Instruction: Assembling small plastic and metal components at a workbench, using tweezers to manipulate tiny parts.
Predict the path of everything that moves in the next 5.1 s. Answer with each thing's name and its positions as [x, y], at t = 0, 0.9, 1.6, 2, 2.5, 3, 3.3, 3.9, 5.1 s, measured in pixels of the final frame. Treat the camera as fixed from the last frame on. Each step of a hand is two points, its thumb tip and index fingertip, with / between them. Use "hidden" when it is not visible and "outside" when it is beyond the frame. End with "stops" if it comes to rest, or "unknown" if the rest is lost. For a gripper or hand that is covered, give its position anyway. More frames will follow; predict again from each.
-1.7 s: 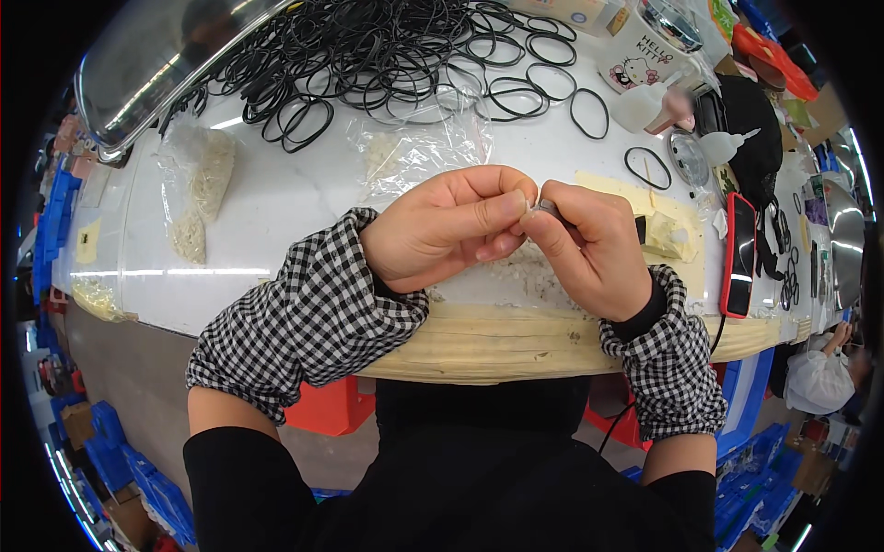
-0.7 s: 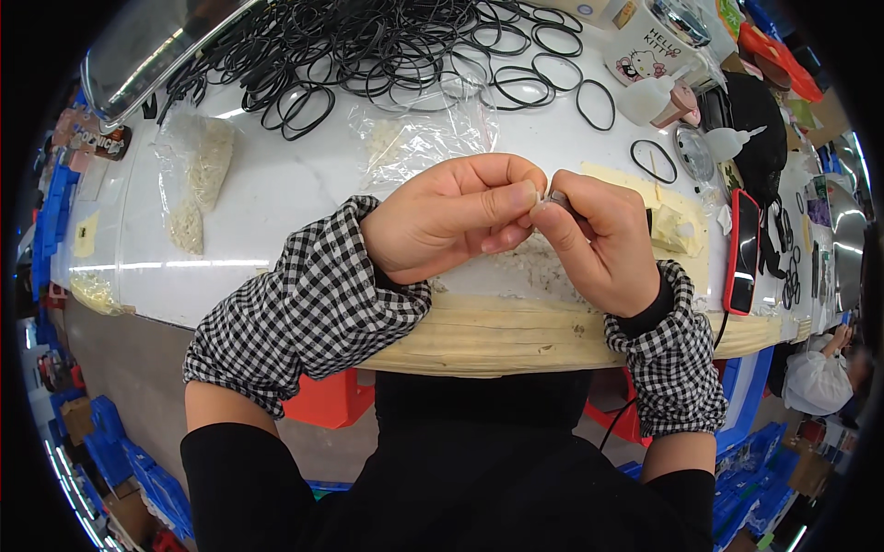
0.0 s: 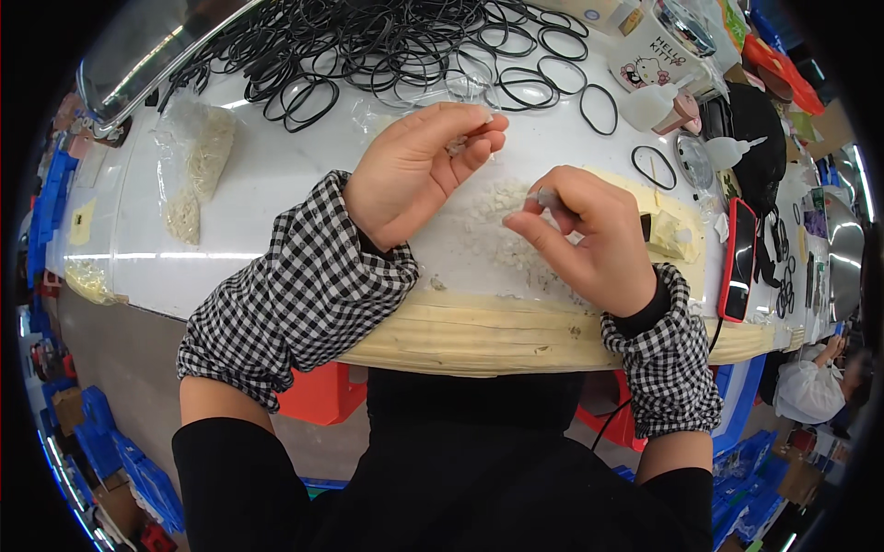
small metal tweezer-like snips: [548, 199] [487, 236] [586, 157] [574, 156] [595, 173] [597, 174] [600, 184] [593, 192] [598, 202]
left hand: [477, 109]/[489, 115] [441, 111]/[458, 105] [508, 155]/[529, 159] [514, 163]/[532, 166] [511, 152]/[520, 164] [513, 158]/[524, 166] [513, 152]/[526, 164] [509, 143]/[527, 167] [523, 161]/[532, 167]
right hand: [518, 218]/[545, 214] [488, 247]/[503, 233] [549, 157]/[564, 166] [536, 149]/[539, 168] [540, 175]/[543, 160] [546, 171]/[546, 160] [545, 173]/[541, 155] [549, 176]/[546, 159] [559, 189]/[530, 143]

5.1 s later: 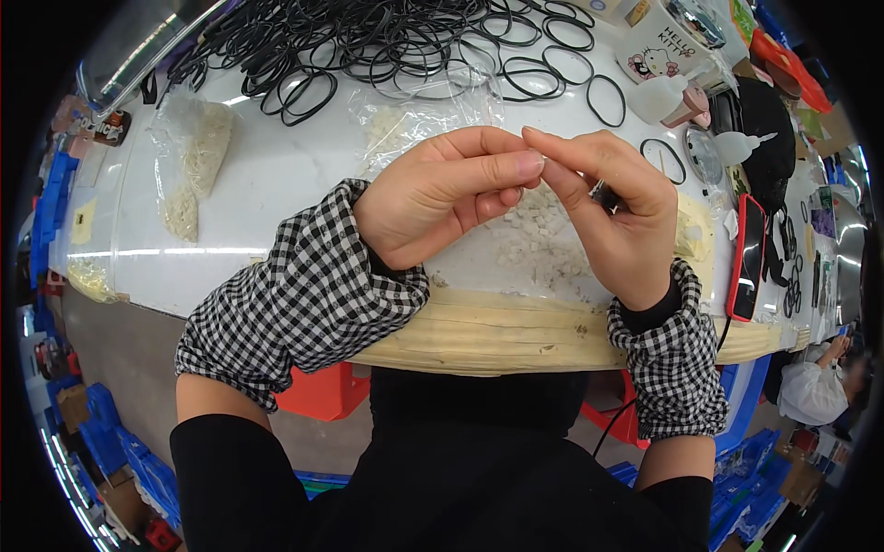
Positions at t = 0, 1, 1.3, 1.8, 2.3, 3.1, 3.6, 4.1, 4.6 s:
small metal tweezer-like snips: [606, 197] [589, 162] [568, 175] [565, 177] [566, 183] [566, 184] [505, 217] [586, 154] [606, 172]
handful of tiny translucent plastic parts: hidden hidden hidden [508, 205] [510, 210] [462, 155] [438, 131] hidden hidden
left hand: [528, 154]/[537, 161] [511, 130]/[531, 154] [520, 149]/[541, 165] [524, 157]/[545, 174] [528, 160]/[545, 173] [511, 137]/[534, 147] [444, 88]/[466, 85] [505, 129]/[525, 139] [521, 146]/[542, 168]
right hand: [566, 183]/[535, 135] [540, 187]/[560, 158] [527, 188]/[569, 195] [526, 191]/[557, 198] [530, 192]/[557, 206] [530, 206]/[565, 211] [500, 227]/[510, 214] [545, 159]/[556, 157] [546, 159]/[550, 155]

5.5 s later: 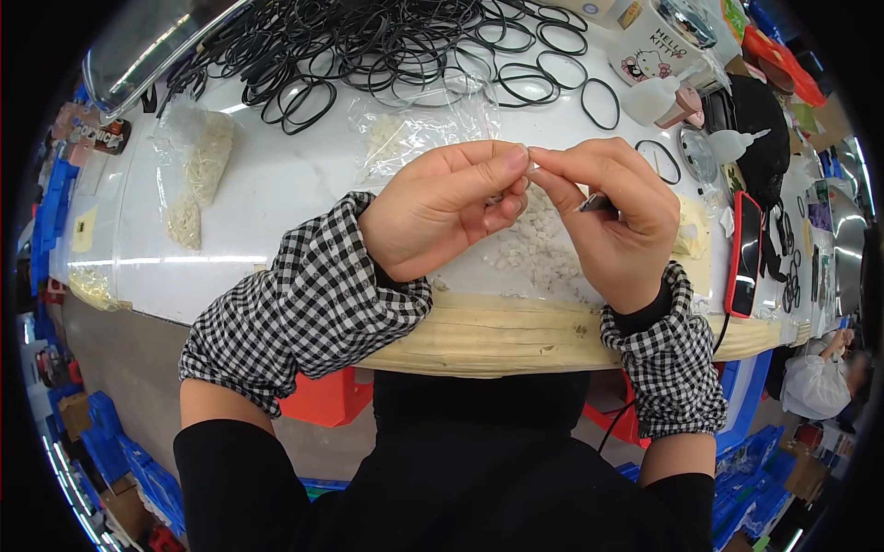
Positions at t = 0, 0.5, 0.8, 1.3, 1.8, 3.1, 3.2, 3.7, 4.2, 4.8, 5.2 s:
small metal tweezer-like snips: [598, 203] [561, 180] [557, 180] [558, 182] [561, 184] [523, 202] [495, 223] [594, 175] [613, 185] [607, 197] [560, 182]
handful of tiny translucent plastic parts: hidden [503, 207] [502, 211] [503, 211] [504, 212] [436, 135] [433, 136] hidden hidden [493, 201] [501, 211]
left hand: [515, 147]/[529, 180] [516, 153]/[537, 181] [517, 156]/[539, 181] [518, 158]/[538, 189] [519, 160]/[541, 189] [444, 94]/[464, 97] [437, 94]/[455, 95] [499, 138]/[535, 162] [512, 160]/[541, 182] [517, 155]/[535, 184] [521, 159]/[539, 186]
right hand: [558, 181]/[545, 152] [520, 195]/[564, 200] [522, 192]/[559, 201] [523, 194]/[558, 202] [525, 197]/[562, 203] [507, 218]/[527, 207] [493, 235]/[504, 219] [537, 175]/[539, 158] [544, 180]/[549, 161] [545, 181]/[547, 155] [520, 197]/[559, 198]

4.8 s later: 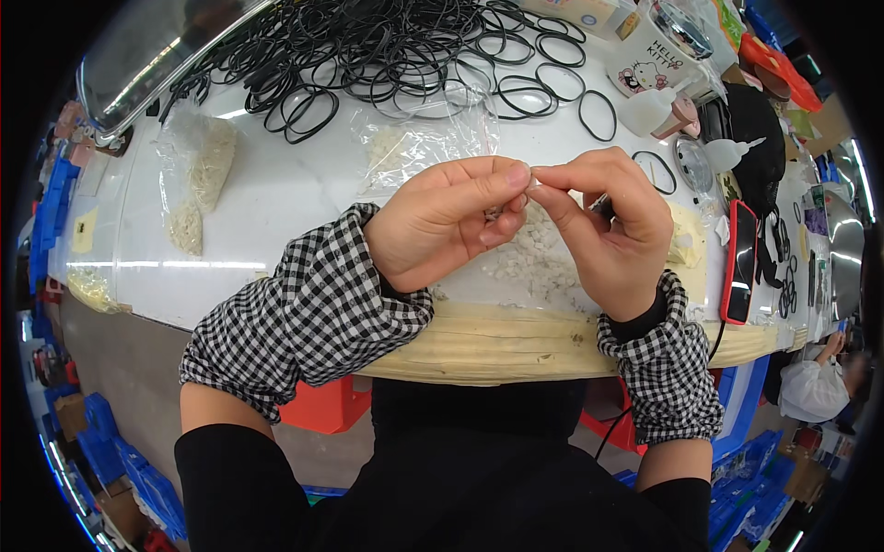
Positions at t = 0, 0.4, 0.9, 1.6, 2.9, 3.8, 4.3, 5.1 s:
small metal tweezer-like snips: [604, 208] [559, 194] [554, 197] [556, 200] [584, 179] [597, 187] [598, 190] [587, 208]
handful of tiny translucent plastic parts: [493, 213] [502, 223] [503, 225] [503, 229] hidden hidden hidden hidden
tiny white plastic part: [533, 181] [535, 190] [535, 194] [538, 198] hidden hidden hidden hidden
left hand: [517, 167]/[534, 196] [521, 172]/[538, 198] [519, 179]/[536, 205] [522, 180]/[535, 214] [512, 172]/[542, 188] [518, 169]/[529, 182] stops
right hand: [544, 193]/[547, 168] [519, 209]/[557, 210] [521, 208]/[556, 217] [520, 214]/[554, 221] [538, 180]/[549, 175] [545, 184]/[552, 175] [546, 187]/[548, 174] [559, 192]/[543, 161]

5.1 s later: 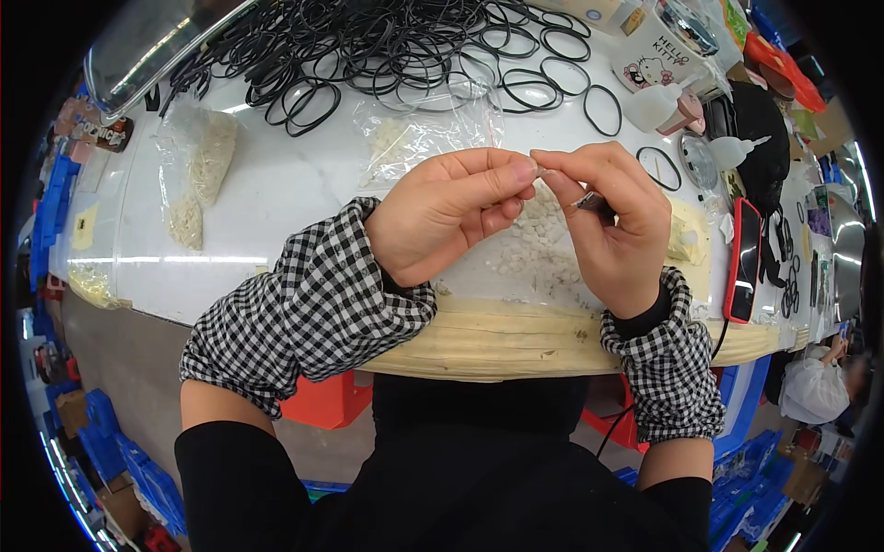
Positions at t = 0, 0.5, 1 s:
small metal tweezer-like snips: [593, 203] [565, 183] [565, 189]
tiny white plastic part: [536, 167] [538, 175] [546, 188]
right hand: [565, 187]/[549, 155] [528, 200]/[569, 201] [527, 203]/[567, 211]

